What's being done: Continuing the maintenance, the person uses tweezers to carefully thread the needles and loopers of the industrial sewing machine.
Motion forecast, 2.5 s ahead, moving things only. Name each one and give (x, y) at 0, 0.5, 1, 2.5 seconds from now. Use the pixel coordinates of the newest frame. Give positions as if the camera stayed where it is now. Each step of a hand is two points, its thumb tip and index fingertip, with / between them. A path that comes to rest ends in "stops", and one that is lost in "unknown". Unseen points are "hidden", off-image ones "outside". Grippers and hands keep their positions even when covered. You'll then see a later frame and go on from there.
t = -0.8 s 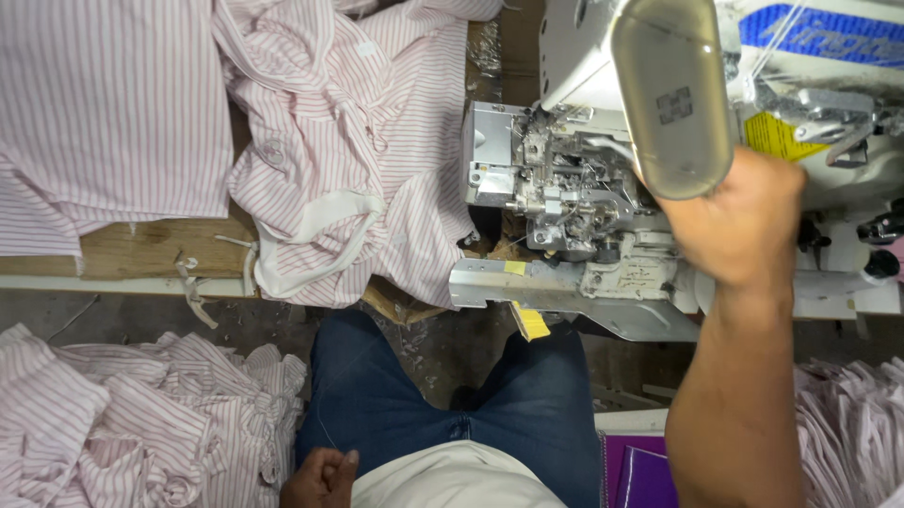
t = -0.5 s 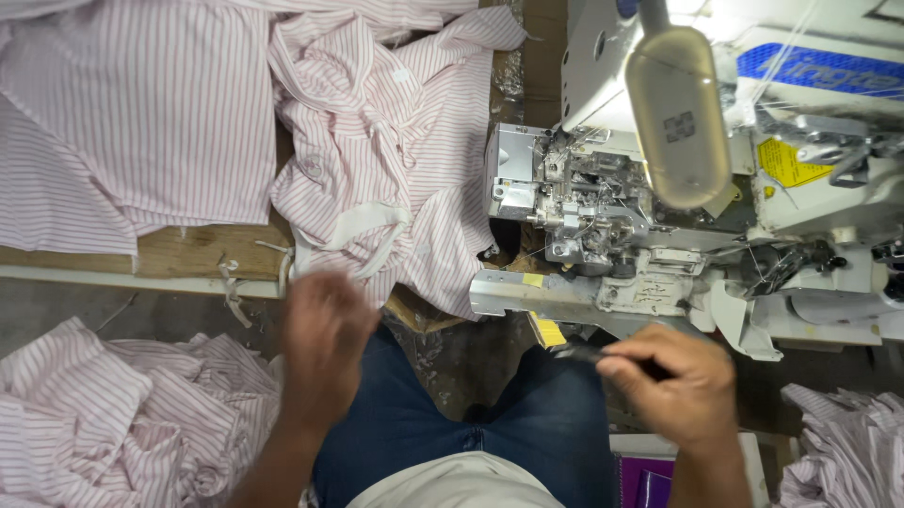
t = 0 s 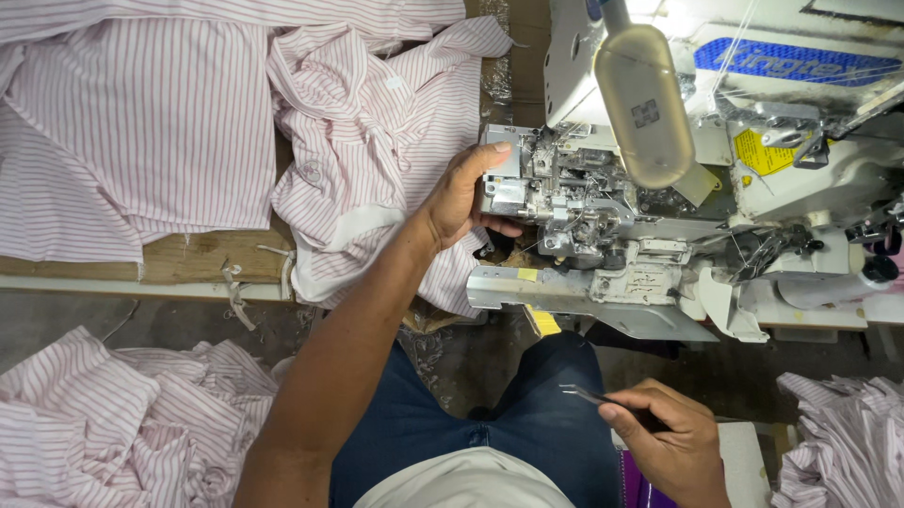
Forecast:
metal tweezers: (605, 402) (577, 374) (649, 311) (562, 233)
small hinged metal machine cover: (501, 154) (501, 148) (469, 174) (469, 174)
left hand: (507, 148)/(521, 159) (522, 147)/(503, 145) (423, 170)/(461, 173) (306, 175)/(294, 165)
right hand: (601, 408)/(602, 403) (577, 387)/(579, 373) (663, 339)/(671, 309) (512, 213)/(526, 206)

